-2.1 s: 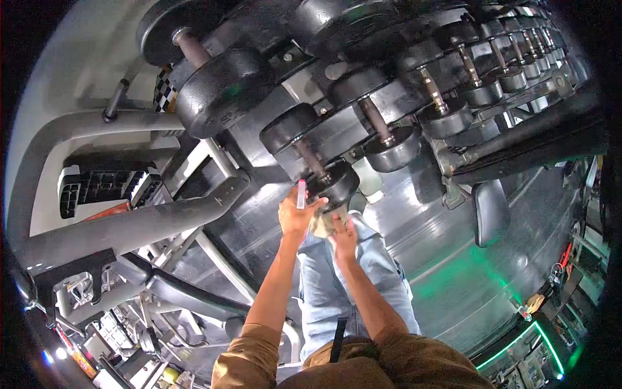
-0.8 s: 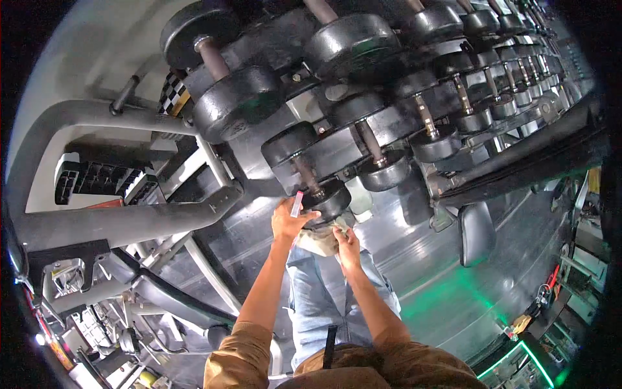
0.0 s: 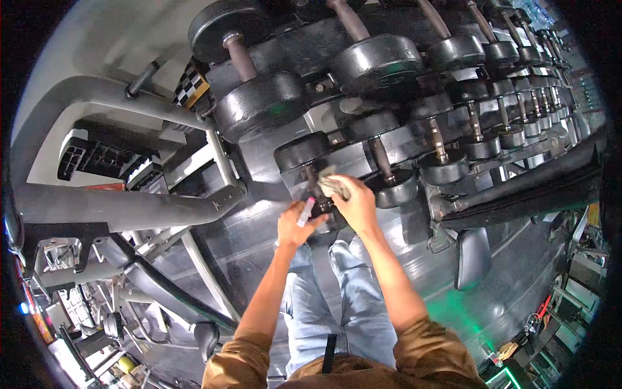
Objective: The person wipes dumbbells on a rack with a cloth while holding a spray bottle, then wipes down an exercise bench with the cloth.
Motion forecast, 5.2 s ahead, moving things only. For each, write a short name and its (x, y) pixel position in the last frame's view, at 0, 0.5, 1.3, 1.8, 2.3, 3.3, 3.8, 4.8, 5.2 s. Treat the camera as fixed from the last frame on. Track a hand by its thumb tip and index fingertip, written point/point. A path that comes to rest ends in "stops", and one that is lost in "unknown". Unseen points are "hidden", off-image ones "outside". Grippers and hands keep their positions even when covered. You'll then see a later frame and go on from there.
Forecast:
clear spray bottle with pink nozzle: (305, 214) (302, 220) (303, 218) (304, 217) (304, 216) (279, 186) (271, 189) stops
beige cleaning cloth: (331, 185) (315, 193) (324, 176) (324, 179) (335, 188) (323, 144) (307, 151) (337, 141) (315, 143)
left hand: (324, 216)/(309, 209) (328, 224)/(306, 221) (328, 223)/(307, 220) (327, 224)/(307, 218) (324, 225)/(306, 216) (295, 175)/(283, 174) (286, 158)/(274, 155) (293, 160)/(275, 159) (292, 160)/(275, 160)
right hand: (336, 195)/(334, 177) (322, 200)/(316, 193) (323, 181)/(331, 172) (322, 180)/(331, 176) (312, 204)/(310, 192) (320, 153)/(327, 140) (310, 161)/(309, 146) (332, 144)/(334, 150) (308, 148)/(317, 140)

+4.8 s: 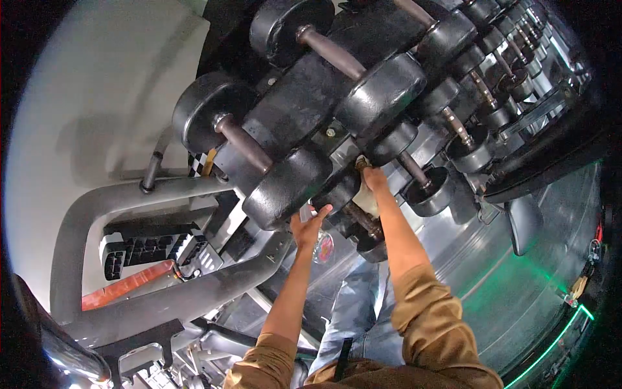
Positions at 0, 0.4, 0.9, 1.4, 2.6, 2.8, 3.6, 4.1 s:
clear spray bottle with pink nozzle: (317, 237) (317, 238) (298, 259) (296, 268) (313, 231) (309, 234) (317, 236) (318, 238)
beige cleaning cloth: (363, 163) (345, 185) (348, 203) (333, 205) (337, 225) (331, 224) (349, 211) (347, 231)
left hand: (330, 205)/(312, 208) (329, 206)/(312, 210) (302, 236)/(297, 234) (293, 246)/(287, 234) (325, 197)/(314, 202) (328, 201)/(308, 198) (331, 201)/(315, 204) (328, 199)/(315, 211)
right hand: (359, 169)/(363, 173) (340, 192)/(345, 180) (330, 215)/(324, 208) (311, 223)/(307, 216) (346, 212)/(345, 210) (340, 213)/(340, 211) (359, 187)/(355, 192) (338, 231)/(343, 222)

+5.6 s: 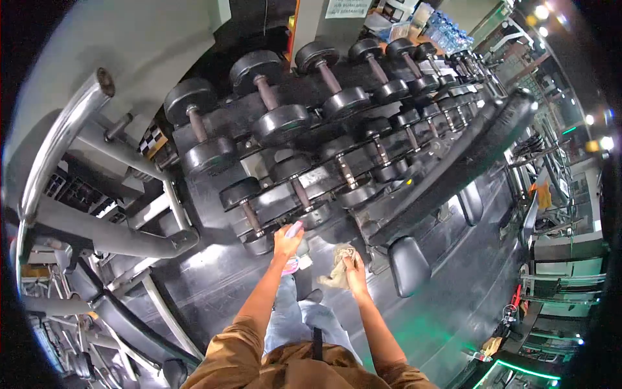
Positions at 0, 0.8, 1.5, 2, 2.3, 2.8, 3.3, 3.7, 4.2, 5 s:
clear spray bottle with pink nozzle: (291, 251) (285, 241) (288, 239) (288, 235) stops
beige cleaning cloth: (338, 265) (317, 220) (325, 213) (330, 220) (314, 224) (316, 234) (291, 230) (305, 218) (312, 237) (306, 240)
left hand: (302, 229)/(299, 226) (293, 228)/(288, 230) (290, 224)/(284, 226) (287, 221)/(283, 222) (288, 221)/(284, 222) (285, 220)/(281, 222) (282, 219)/(278, 221) (282, 219)/(278, 224) stops
right hand: (345, 255)/(344, 251) (318, 225)/(322, 214) (326, 211)/(331, 206) (331, 205)/(336, 204) (310, 234)/(312, 219) (294, 233)/(294, 230) (289, 227)/(287, 223) (310, 227)/(307, 221) (321, 231)/(320, 229) (318, 227)/(312, 225)

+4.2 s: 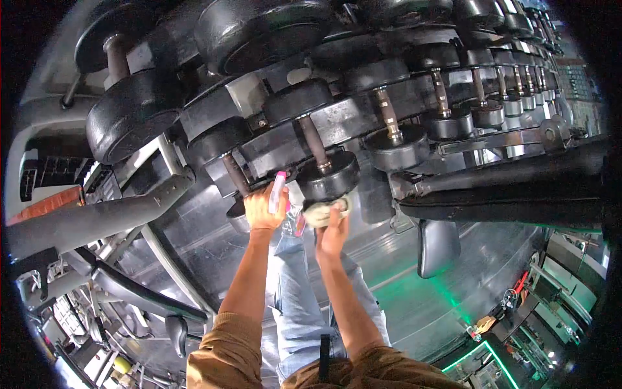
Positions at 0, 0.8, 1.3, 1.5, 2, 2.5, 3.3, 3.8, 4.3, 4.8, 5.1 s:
clear spray bottle with pink nozzle: (288, 209) (287, 205) (288, 208) (289, 209) (293, 191) (285, 197) stops
beige cleaning cloth: (325, 212) (317, 210) (323, 215) (333, 228) (366, 175) (310, 131) (310, 160) (331, 148) (325, 96) (305, 95) (329, 110)
left hand: (285, 188)/(279, 193) (286, 189)/(279, 193) (286, 189)/(279, 192) (288, 188)/(280, 189) (300, 161)/(296, 163) (286, 173)/(283, 174) (280, 183)/(273, 188) (281, 182)/(273, 187) (280, 183)/(272, 183) (281, 182)/(272, 183) (281, 183)/(271, 188)
right hand: (338, 206)/(338, 199) (335, 193)/(327, 186) (348, 198)/(341, 191) (348, 205)/(344, 200) (367, 163)/(368, 157) (312, 137)/(310, 122) (318, 167)/(311, 153) (324, 144)/(335, 132) (322, 104)/(331, 88) (303, 107)/(308, 89) (331, 92)/(340, 89)

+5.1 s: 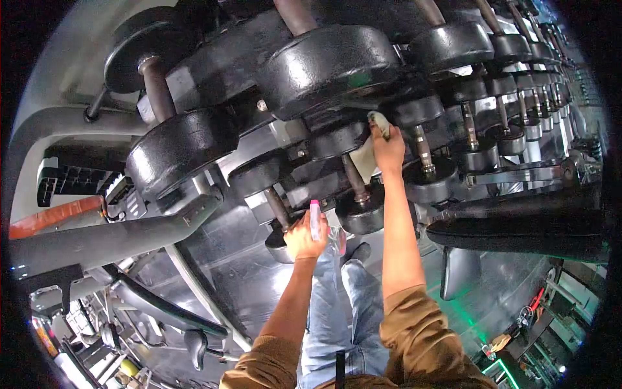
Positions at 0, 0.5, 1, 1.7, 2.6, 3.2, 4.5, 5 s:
clear spray bottle with pink nozzle: (324, 232) (324, 232) (325, 232) (319, 224) (287, 182) (291, 182) (288, 181) (297, 179)
beige cleaning cloth: (370, 146) (371, 142) (357, 136) (349, 146) (313, 178) (346, 169) (306, 187) (378, 216)
left hand: (323, 217)/(313, 220) (322, 216)/(313, 218) (323, 216)/(314, 216) (310, 202)/(315, 205) (286, 161)/(282, 159) (285, 164)/(288, 144) (286, 166)/(283, 162) (300, 163)/(302, 161)
right hand: (373, 128)/(381, 124) (375, 125)/(382, 122) (356, 147)/(360, 132) (353, 161)/(343, 142) (328, 167)/(327, 165) (362, 149)/(364, 151) (318, 167)/(320, 170) (393, 199)/(388, 195)

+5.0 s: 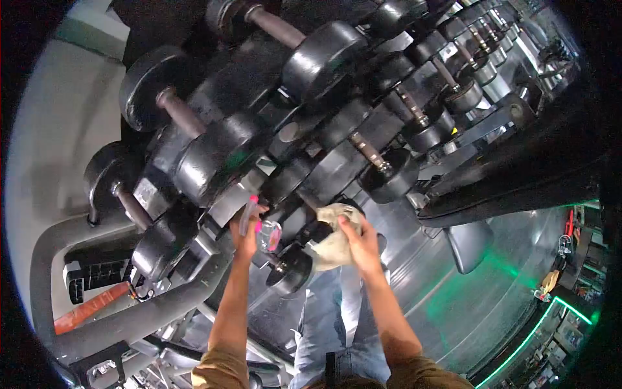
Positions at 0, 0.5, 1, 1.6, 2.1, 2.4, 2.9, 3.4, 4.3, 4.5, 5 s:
clear spray bottle with pink nozzle: (261, 229) (367, 221) (353, 209) (350, 210) (346, 200) stops
beige cleaning cloth: (334, 236) (422, 209) (418, 176) (411, 181) (413, 183) (415, 169) (416, 164) (421, 174) (382, 200) (370, 209) (372, 227)
left hand: (258, 216)/(262, 211) (392, 213)/(378, 211) (378, 215)/(375, 202) (368, 219)/(364, 208) (356, 209)/(348, 195) (354, 206)/(345, 192) (357, 203)/(346, 193) stops
right hand: (341, 218)/(340, 214) (427, 197)/(425, 193) (417, 181)/(422, 164) (409, 186)/(412, 170) (414, 157)/(417, 158) (416, 166)/(417, 155) (417, 162)/(417, 152) (418, 171)/(419, 165) (384, 213)/(377, 197) (379, 222)/(371, 209) (376, 210)/(371, 209)

